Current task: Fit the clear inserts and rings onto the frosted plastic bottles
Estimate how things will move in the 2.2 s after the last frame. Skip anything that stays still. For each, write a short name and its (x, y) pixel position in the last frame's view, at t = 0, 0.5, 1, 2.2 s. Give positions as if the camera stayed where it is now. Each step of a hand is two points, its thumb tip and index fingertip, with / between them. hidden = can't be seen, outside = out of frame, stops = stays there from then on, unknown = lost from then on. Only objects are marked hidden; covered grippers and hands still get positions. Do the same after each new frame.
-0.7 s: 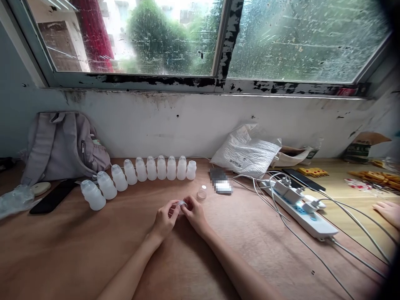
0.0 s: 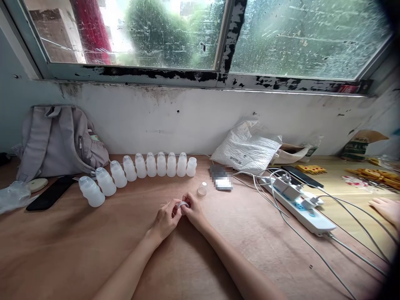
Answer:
bottle ring with clear insert: (182, 204) (175, 201) (160, 194) (164, 194)
frosted plastic bottle: (191, 167) (191, 167) (191, 167) (178, 201)
left hand: (180, 209)/(183, 205) (174, 203)/(174, 200) (162, 194)/(160, 191) (162, 191)/(160, 188)
right hand: (184, 206)/(184, 203) (179, 202)/(177, 199) (192, 170)/(194, 161) (180, 207)/(179, 196)

